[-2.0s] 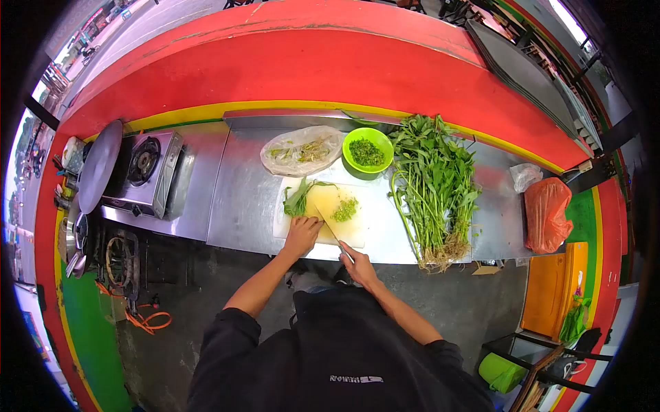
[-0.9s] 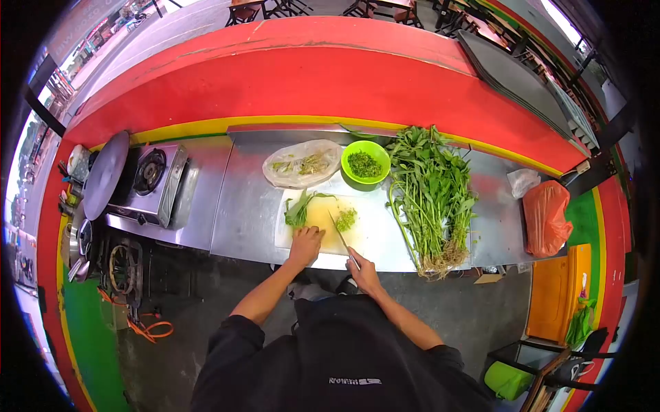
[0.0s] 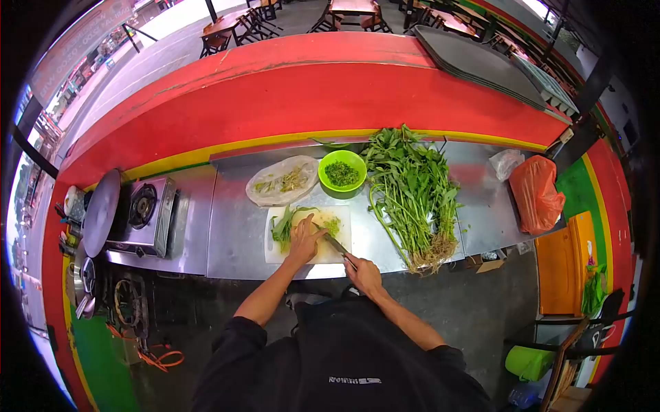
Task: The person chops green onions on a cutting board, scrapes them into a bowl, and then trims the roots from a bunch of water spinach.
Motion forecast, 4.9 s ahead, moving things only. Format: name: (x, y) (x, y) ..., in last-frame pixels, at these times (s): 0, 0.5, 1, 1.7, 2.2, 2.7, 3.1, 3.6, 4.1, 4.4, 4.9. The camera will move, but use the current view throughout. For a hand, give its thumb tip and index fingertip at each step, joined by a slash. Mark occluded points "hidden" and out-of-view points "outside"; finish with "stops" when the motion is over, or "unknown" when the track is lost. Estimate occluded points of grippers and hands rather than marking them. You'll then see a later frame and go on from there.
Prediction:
kitchen knife: (333, 242) (341, 249) (338, 250) (340, 246) (345, 239) (341, 241) (342, 246) (341, 252) (342, 247) (342, 253) (341, 253)
left hand: (314, 239)/(327, 227) (318, 241)/(334, 228) (313, 250)/(333, 235) (308, 237)/(314, 217) (326, 256)/(340, 234) (324, 257)/(342, 236) (321, 246)/(333, 225) (285, 239)/(286, 228) (287, 233)/(295, 226) (292, 236)/(294, 233) (294, 234)/(293, 232)
right hand: (346, 260)/(348, 252) (349, 264)/(351, 254) (345, 265)/(346, 255) (352, 265)/(355, 256) (358, 250)/(348, 258) (354, 252)/(344, 261) (353, 255)/(343, 264) (352, 265)/(341, 273) (348, 262)/(335, 265) (345, 269)/(332, 273) (344, 270)/(332, 273)

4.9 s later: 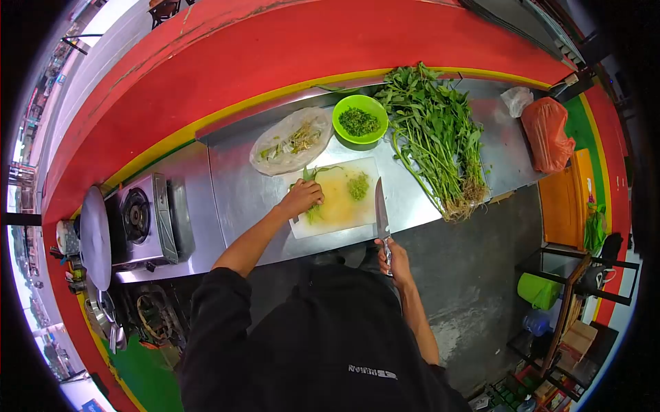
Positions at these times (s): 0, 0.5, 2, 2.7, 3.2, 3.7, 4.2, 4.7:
kitchen knife: (383, 217) (373, 218) (365, 223) (365, 220) (364, 221) (365, 222) (360, 220) (358, 221)
thin leafy green sprig: (325, 169) (305, 173) (290, 187) (276, 189) (284, 187) (282, 186) (279, 186) (270, 187)
left hand: (321, 201)/(320, 199) (320, 194)/(321, 189) (303, 186)/(301, 183) (301, 197)/(297, 191) (296, 190)/(297, 183) (292, 190)/(294, 188) (290, 196)/(293, 194) (287, 197)/(292, 194)
right hand: (390, 235)/(376, 239) (382, 237)/(368, 241) (372, 240)/(359, 245) (372, 237)/(360, 243) (371, 237)/(359, 243) (372, 239)/(360, 244) (367, 237)/(355, 243) (366, 239)/(354, 244)

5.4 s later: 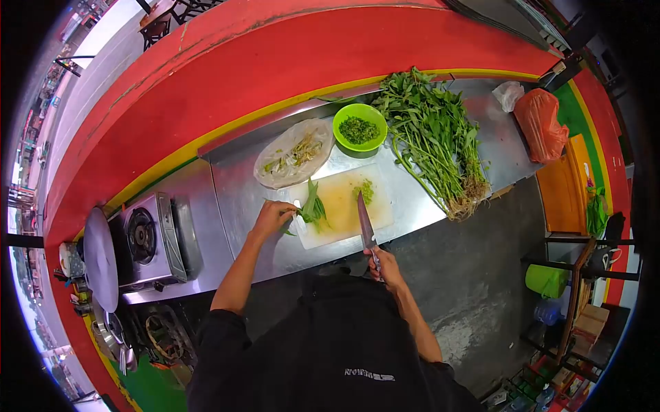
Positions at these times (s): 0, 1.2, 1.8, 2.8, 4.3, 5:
kitchen knife: (367, 228) (343, 232) (353, 234) (359, 235) (356, 227) (354, 225)
thin leafy green sprig: (286, 225) (284, 205) (289, 208) (291, 211) hidden hidden
left hand: (293, 211)/(296, 206) (282, 207)/(284, 203) (314, 228)/(316, 227) (316, 226)/(325, 225) (335, 205)/(338, 203) (334, 207)/(339, 204)
right hand: (375, 245)/(365, 251) (351, 250)/(353, 258) (362, 254)/(363, 266) (367, 254)/(368, 266) (365, 246)/(367, 243) (360, 241)/(366, 244)

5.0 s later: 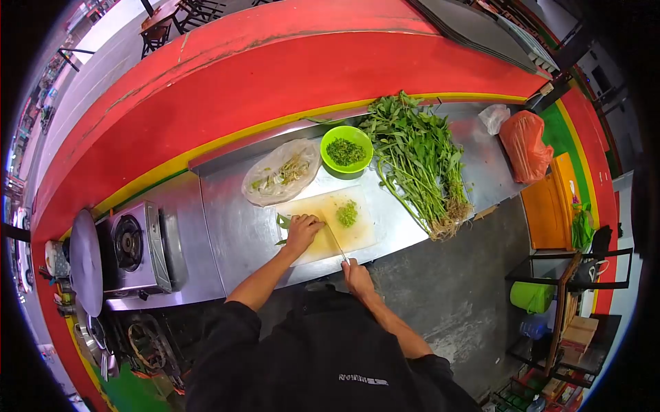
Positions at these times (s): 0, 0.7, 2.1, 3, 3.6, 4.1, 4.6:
right hand: (344, 260)/(349, 262) (340, 258)/(347, 262) (337, 250)/(344, 253) stops

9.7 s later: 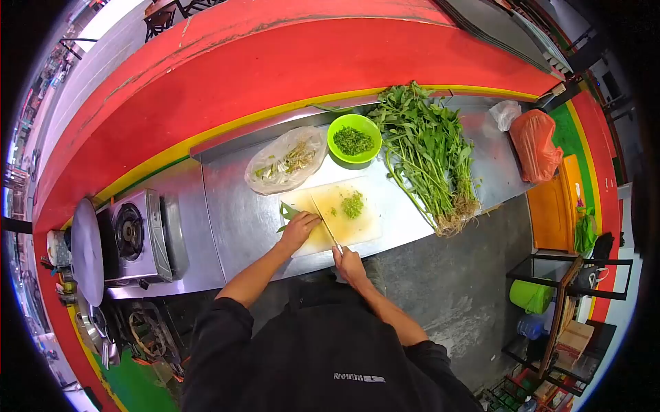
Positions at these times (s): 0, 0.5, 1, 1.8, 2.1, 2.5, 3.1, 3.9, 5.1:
kitchen knife: (329, 230) (327, 224) (327, 228) (329, 227) (342, 221) (333, 229) (339, 226) stops
right hand: (334, 246)/(341, 253) (333, 242)/(340, 247) (333, 246)/(340, 252) (333, 242)/(341, 247) (347, 239)/(354, 247) (340, 247)/(346, 255) stops

